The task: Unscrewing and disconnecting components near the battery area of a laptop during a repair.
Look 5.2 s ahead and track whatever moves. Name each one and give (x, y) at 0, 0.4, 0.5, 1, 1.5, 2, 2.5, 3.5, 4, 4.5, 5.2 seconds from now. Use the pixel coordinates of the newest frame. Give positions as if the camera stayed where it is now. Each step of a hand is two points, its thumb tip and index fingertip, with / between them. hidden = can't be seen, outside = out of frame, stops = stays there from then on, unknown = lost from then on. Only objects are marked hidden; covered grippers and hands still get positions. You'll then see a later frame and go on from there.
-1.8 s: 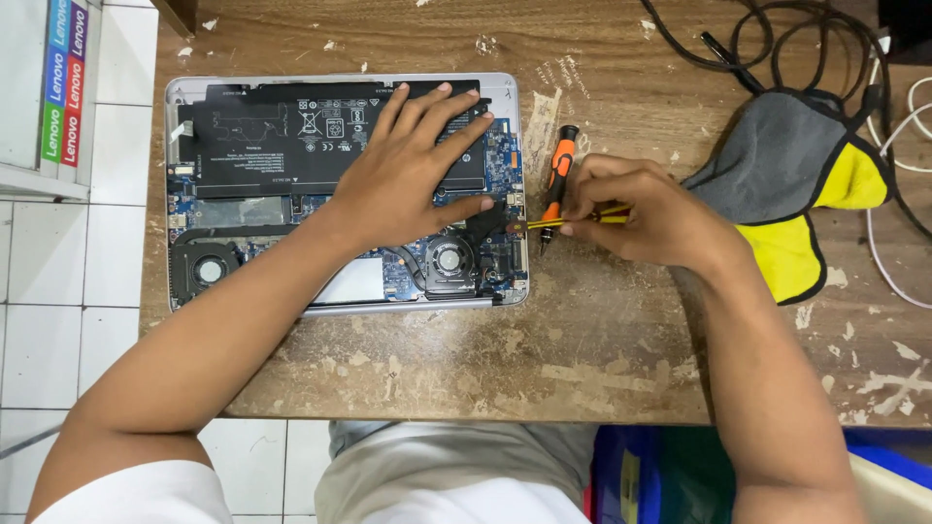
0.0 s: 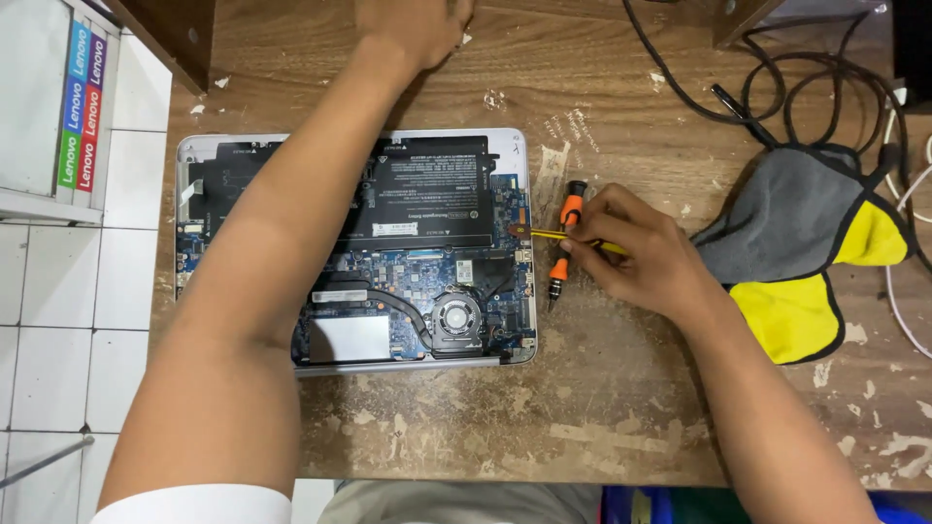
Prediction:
open silver laptop with exposed internals: (357, 250) (357, 250) (357, 250) (357, 250) (357, 250) (357, 250) (357, 250) (357, 250) (357, 250) (356, 252) (378, 304)
small yellow-handled brush: (568, 239) (568, 235) (567, 237) (567, 234) (565, 235) (564, 235) (568, 240) (562, 235) (559, 242) (571, 235) (591, 228)
left hand: outside/(441, 9) (492, 115)/(459, 53) (494, 170)/(470, 99) (485, 250)/(477, 185) (471, 244)/(504, 233) unknown
right hand: (570, 243)/(577, 243) (570, 243)/(577, 241) (569, 244)/(578, 242) (566, 241)/(576, 241) (565, 245)/(571, 240) (562, 240)/(569, 240) (563, 247)/(569, 245) (564, 241)/(578, 246) (567, 253)/(576, 250) (577, 238)/(588, 241) (596, 233)/(604, 233)

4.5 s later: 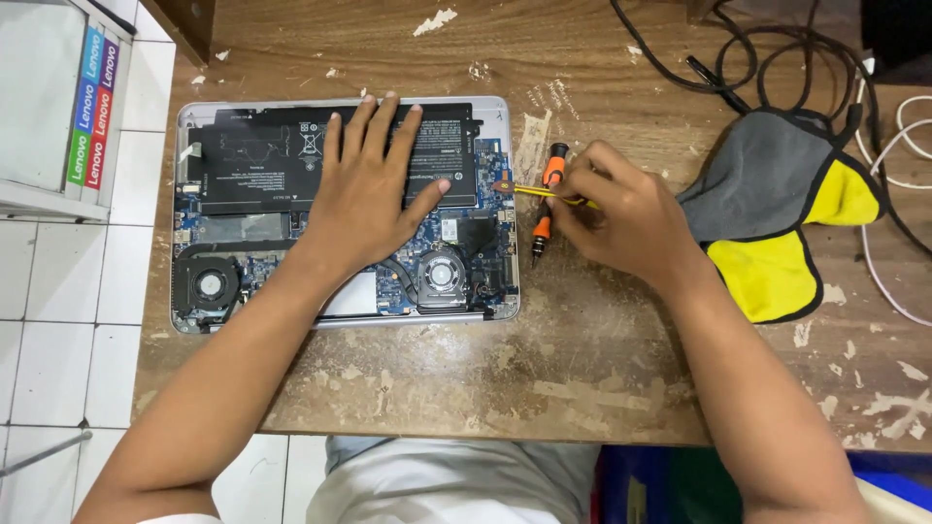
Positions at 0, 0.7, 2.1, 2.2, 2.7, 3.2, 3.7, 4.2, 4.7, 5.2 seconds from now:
open silver laptop with exposed internals: (345, 214) (365, 263) (366, 265) (367, 267) (367, 268) (370, 241) (371, 230) (372, 216) (372, 202) (374, 203)
small yellow-handled brush: (550, 194) (570, 188) (572, 247) (572, 250) (573, 258) (576, 247) (575, 245) (569, 233) (566, 235) (551, 250)
left hand: (447, 179)/(417, 108) (493, 285)/(476, 192) (470, 235)/(438, 171) (482, 250)/(438, 171) (494, 290)/(437, 167) (496, 262)/(441, 144) (496, 255)/(446, 136) (499, 232)/(444, 120) (504, 213)/(439, 103) (502, 215)/(440, 103)
right hand: (556, 198)/(566, 198) (575, 194)/(582, 192) (582, 252)/(587, 248) (582, 256)/(594, 254) (576, 271)/(600, 274) (583, 259)/(605, 261) (581, 254)/(594, 253) (572, 245)/(586, 246) (566, 241)/(581, 245) (550, 258)/(570, 263)

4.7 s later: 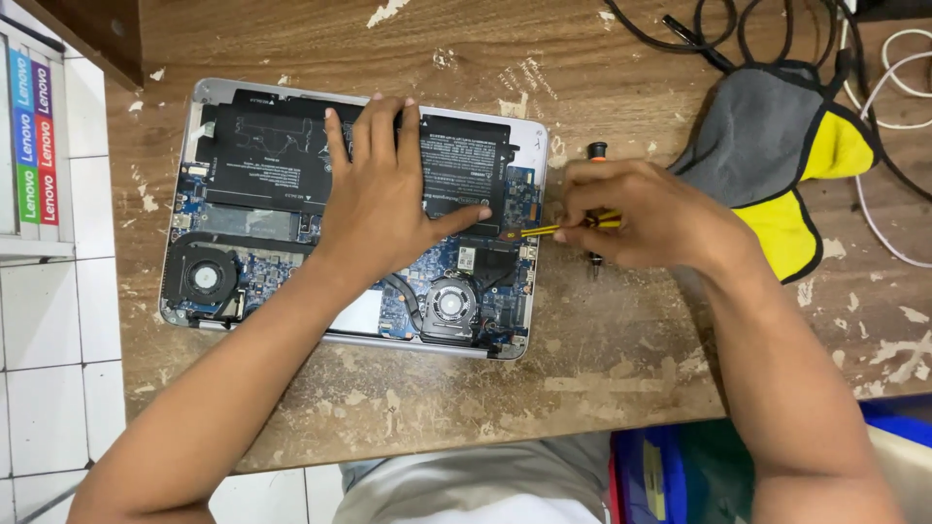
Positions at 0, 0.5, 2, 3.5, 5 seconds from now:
open silver laptop with exposed internals: (352, 218) (354, 219) (354, 222) (415, 250) (414, 251)
small yellow-handled brush: (561, 227) (548, 246) (531, 238) (526, 233) (478, 253)
left hand: (494, 213)/(409, 102) (492, 214)/(410, 103) (413, 259)/(405, 119) (455, 219)/(358, 176) (423, 209)/(356, 171)
right hand: (562, 233)/(577, 236) (548, 255)/(570, 258) (534, 242)/(551, 242) (527, 238)/(542, 238) (488, 262)/(500, 274)

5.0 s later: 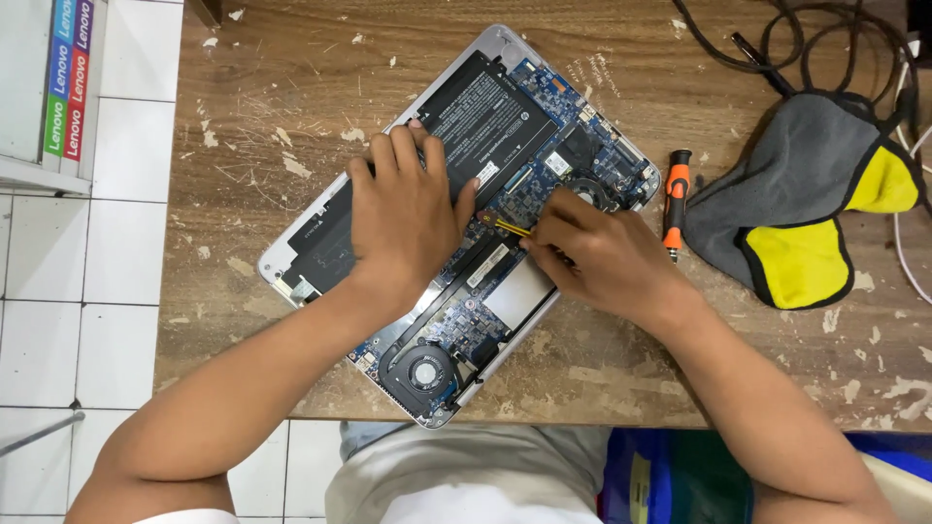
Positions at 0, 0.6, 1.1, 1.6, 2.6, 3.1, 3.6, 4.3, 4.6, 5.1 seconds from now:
open silver laptop with exposed internals: (459, 224) (460, 226) (461, 224) (436, 189) stops
small yellow-handled brush: (526, 233) (551, 242) (583, 241) (581, 218) (551, 203) (564, 206) (575, 196) (572, 196) (537, 218) (512, 242)
left hand: (474, 184)/(414, 137) (470, 180)/(429, 134) (491, 194)/(512, 160) (462, 150)/(471, 117) (457, 148)/(466, 110) stops
right hand: (534, 243)/(545, 256) (559, 251)/(572, 253) (592, 254)/(603, 243) (582, 228)/(594, 235) (558, 216)/(570, 212) (567, 217)/(580, 221) (577, 210)/(590, 217) (573, 208)/(584, 207) (549, 224)/(553, 212) (522, 241)/(526, 234)

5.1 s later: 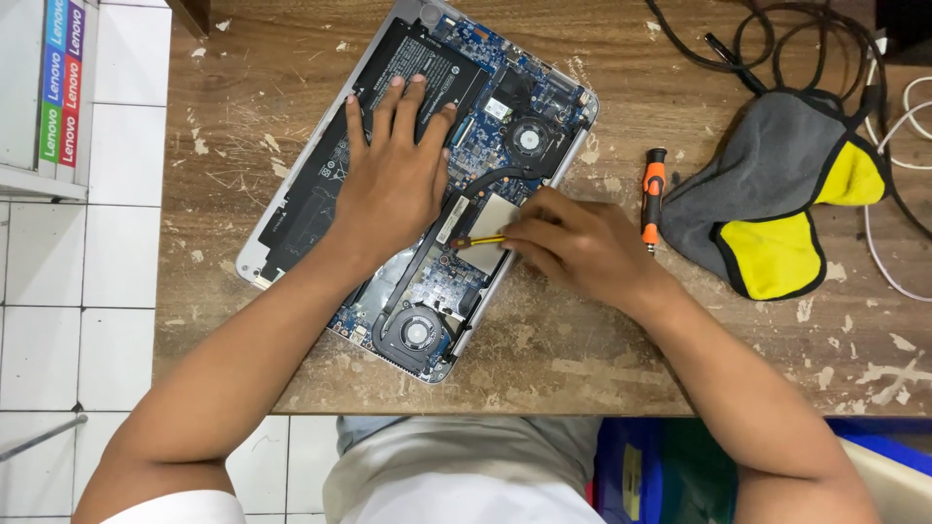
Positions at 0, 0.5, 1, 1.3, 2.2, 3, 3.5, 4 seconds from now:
small yellow-handled brush: (495, 239) (504, 210) (498, 222) (499, 213) (507, 208) stops
left hand: (443, 152)/(449, 112) (439, 151)/(449, 111) (440, 152)/(448, 112) (438, 151)/(449, 113) (442, 211)/(447, 106) (437, 215)/(446, 105) (431, 214)/(445, 105) (438, 206)/(446, 105)
right hand: (504, 238)/(508, 231) (508, 217)/(516, 211) (505, 224)/(508, 220) (504, 217)/(507, 213) (517, 214)/(518, 204) stops

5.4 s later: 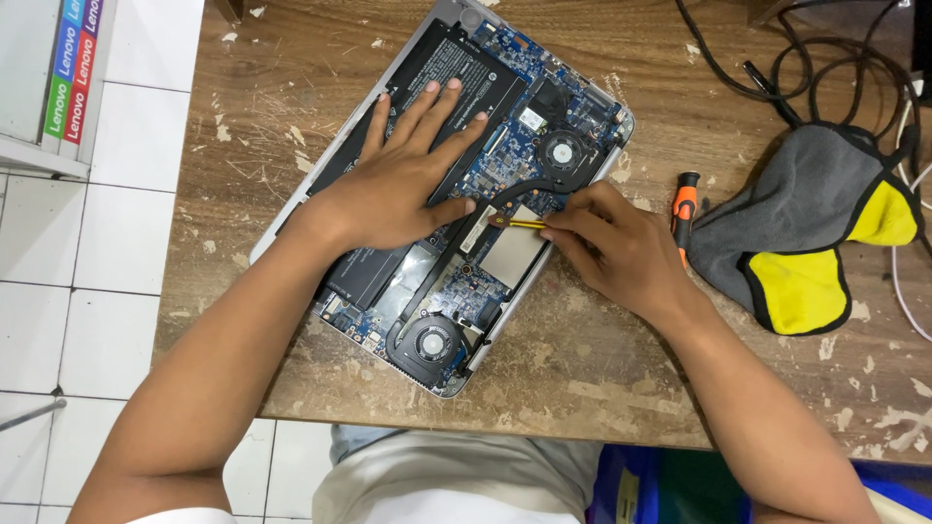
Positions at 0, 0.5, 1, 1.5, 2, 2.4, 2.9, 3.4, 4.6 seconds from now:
small yellow-handled brush: (536, 224) (537, 224) (536, 225) (536, 225) (536, 225) (536, 226) (534, 228) (529, 226) (493, 213)
left hand: (474, 205)/(483, 114) (474, 205)/(484, 113) (460, 227)/(483, 117) (461, 230)/(484, 115) (467, 221)/(483, 115) (470, 216)/(483, 114) (460, 229)/(483, 114) (455, 228)/(482, 114) (428, 229)/(482, 125)
right hand: (546, 233)/(548, 220) (547, 233)/(548, 221) (545, 232)/(547, 221) (544, 234)/(547, 221) (545, 233)/(547, 221) (545, 234)/(546, 222) (544, 236)/(546, 226) (537, 232)/(542, 223) (501, 227)/(504, 228)

